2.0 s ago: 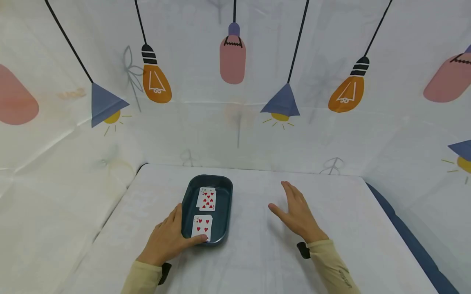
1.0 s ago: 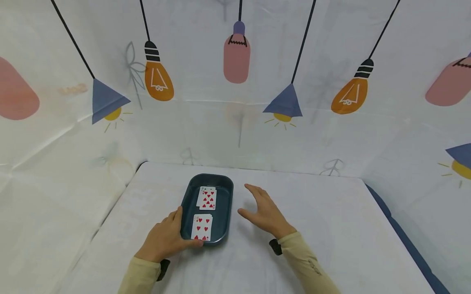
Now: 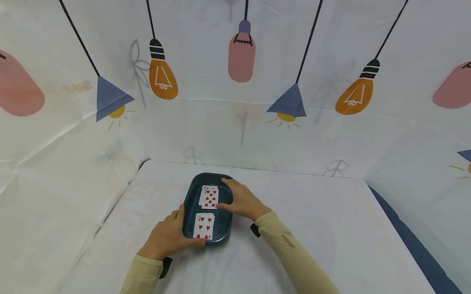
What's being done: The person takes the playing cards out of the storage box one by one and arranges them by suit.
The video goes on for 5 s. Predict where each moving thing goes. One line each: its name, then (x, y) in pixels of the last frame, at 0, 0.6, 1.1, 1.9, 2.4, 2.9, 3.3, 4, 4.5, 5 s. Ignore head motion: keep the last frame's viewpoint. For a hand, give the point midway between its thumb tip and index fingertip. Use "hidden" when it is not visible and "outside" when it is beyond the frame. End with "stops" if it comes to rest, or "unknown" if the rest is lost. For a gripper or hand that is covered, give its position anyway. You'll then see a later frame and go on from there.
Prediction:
eight of hearts playing card: (210, 198) (210, 198) (210, 198) (209, 197) (210, 197) (208, 196) (209, 197) (215, 193) (228, 190) (242, 192)
right hand: (219, 195) (214, 197) (211, 198) (209, 199) (210, 197) (208, 198) (208, 199) (215, 195) (228, 192) (243, 195)

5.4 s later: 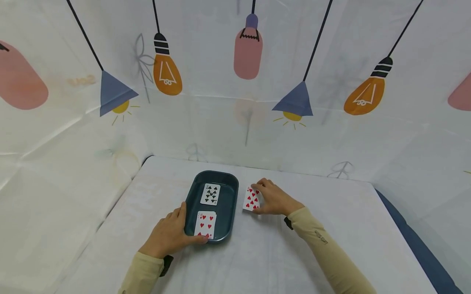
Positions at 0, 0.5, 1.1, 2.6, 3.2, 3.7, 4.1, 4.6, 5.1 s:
right hand: (253, 201) (255, 208) (256, 208) (223, 185) (213, 193) stops

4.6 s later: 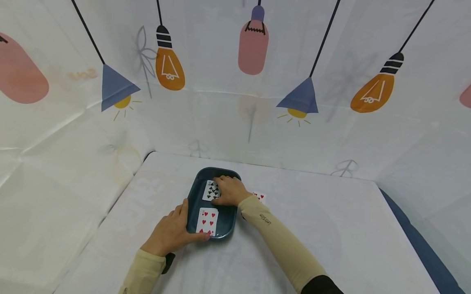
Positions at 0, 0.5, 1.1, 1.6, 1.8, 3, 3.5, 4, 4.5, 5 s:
eight of clubs playing card: (212, 191) (212, 191) (212, 191) (212, 192) (212, 192) (228, 188) (239, 190) (257, 196) (272, 203) (277, 206)
right hand: (212, 191) (212, 191) (211, 190) (210, 192) (210, 193) (226, 189) (239, 192) (257, 197) (273, 204) (277, 209)

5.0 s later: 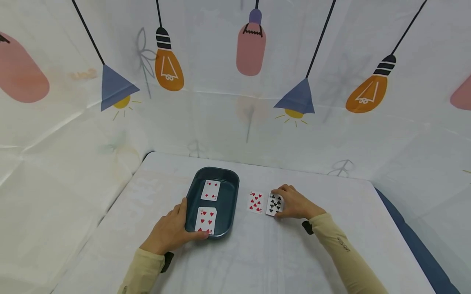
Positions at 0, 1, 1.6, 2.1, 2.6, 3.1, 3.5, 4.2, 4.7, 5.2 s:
right hand: (275, 207) (270, 200) (250, 188) (230, 191) (216, 190) (212, 190) stops

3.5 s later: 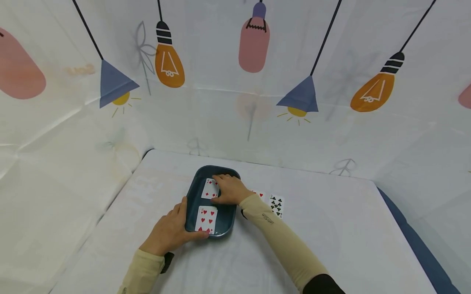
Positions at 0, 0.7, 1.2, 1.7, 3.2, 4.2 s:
four of diamonds playing card: (210, 189) (210, 189) (211, 189) (211, 189) (213, 186) (247, 187)
right hand: (211, 189) (211, 190) (211, 189) (211, 190) (213, 186) (246, 188)

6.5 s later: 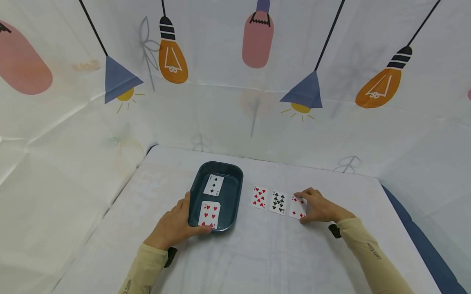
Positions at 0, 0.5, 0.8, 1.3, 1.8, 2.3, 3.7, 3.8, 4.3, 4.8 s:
right hand: (299, 210) (294, 202) (283, 197) (264, 190) (240, 183) (226, 182) unknown

